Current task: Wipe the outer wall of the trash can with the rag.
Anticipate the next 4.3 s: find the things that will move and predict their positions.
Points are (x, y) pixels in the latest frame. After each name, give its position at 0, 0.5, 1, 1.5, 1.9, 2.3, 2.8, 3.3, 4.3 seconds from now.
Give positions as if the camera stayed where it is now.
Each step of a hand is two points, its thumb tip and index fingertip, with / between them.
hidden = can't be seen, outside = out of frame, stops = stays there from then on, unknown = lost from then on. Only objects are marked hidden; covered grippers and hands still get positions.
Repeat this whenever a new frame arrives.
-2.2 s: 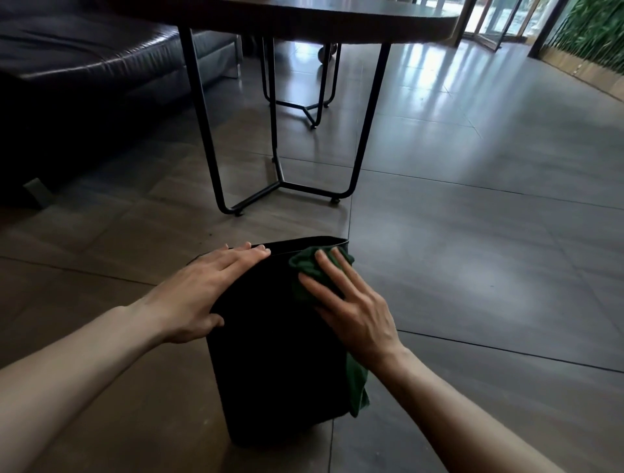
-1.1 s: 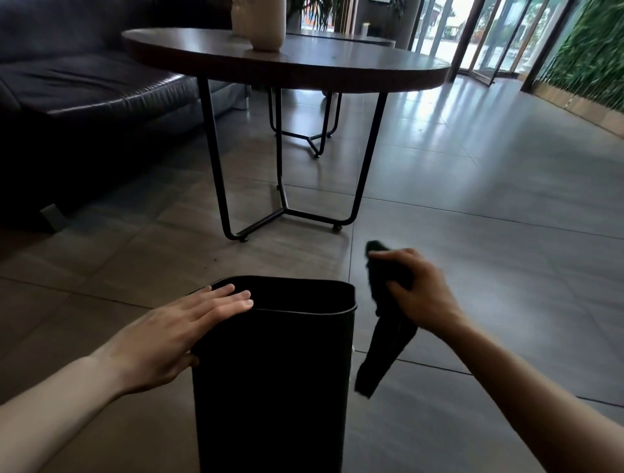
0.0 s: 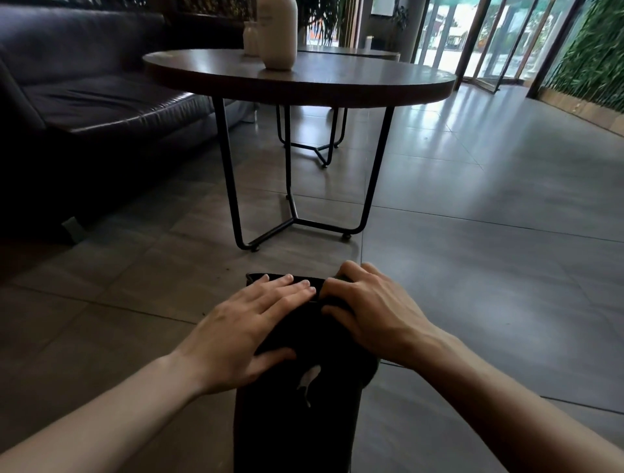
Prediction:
black plastic trash can: (297, 382) (278, 381) (279, 384) (269, 372) (266, 385) (270, 385) (269, 391) (277, 380) (268, 388)
green rag: (351, 341) (296, 318) (303, 318) (291, 392) (299, 362) (302, 289) (269, 349) (288, 419) (284, 292)
left hand: (298, 349)/(314, 285) (260, 320)/(287, 274) (249, 321)/(269, 271) (233, 323)/(254, 271) (234, 322)/(255, 270) (239, 326)/(262, 274) (234, 325)/(255, 271) (241, 330)/(264, 278) (230, 329)/(250, 275)
right hand: (319, 302)/(314, 289) (278, 370)/(278, 324) (303, 353)/(284, 328) (289, 430)/(252, 422) (267, 401)/(243, 370) (292, 300)/(287, 259) (279, 386)/(251, 360) (278, 462)/(236, 463) (271, 333)/(262, 287)

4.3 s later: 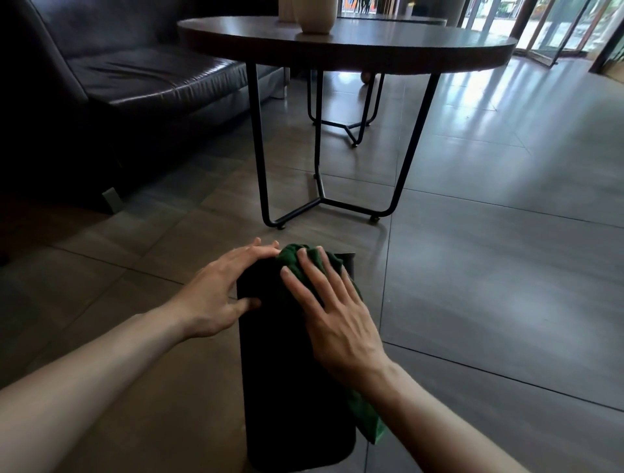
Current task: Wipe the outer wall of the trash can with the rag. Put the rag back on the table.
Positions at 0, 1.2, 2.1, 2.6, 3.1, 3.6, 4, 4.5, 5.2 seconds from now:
black plastic trash can: (294, 361) (292, 368) (302, 352) (290, 360) (325, 312) (337, 297) stops
green rag: (314, 268) (316, 322) (437, 299) (403, 335) (429, 341) (422, 317) (456, 306) (408, 214) (375, 246)
left hand: (259, 301)/(280, 249) (260, 302)/(287, 253) (276, 360)/(296, 308) (224, 360)/(250, 311) (256, 291)/(261, 253) (288, 274)/(280, 237) (319, 263)/(303, 223) (391, 241)/(387, 224) (340, 241)/(348, 217)
right hand: (299, 308)/(291, 261) (289, 367)/(274, 333) (416, 251)/(418, 246) (365, 302)/(370, 295) (409, 287)/(411, 288) (402, 273)/(415, 274) (445, 280)/(449, 249) (428, 212)/(437, 179) (420, 261)/(410, 232)

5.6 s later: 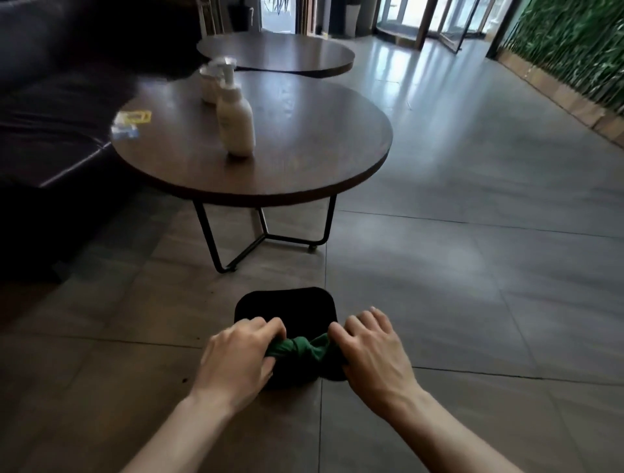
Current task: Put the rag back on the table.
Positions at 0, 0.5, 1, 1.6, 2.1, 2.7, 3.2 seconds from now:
green rag: (304, 353) (592, 156) hidden outside (336, 1) (314, 115) (313, 122)
right hand: (356, 366)/(343, 343) outside unknown

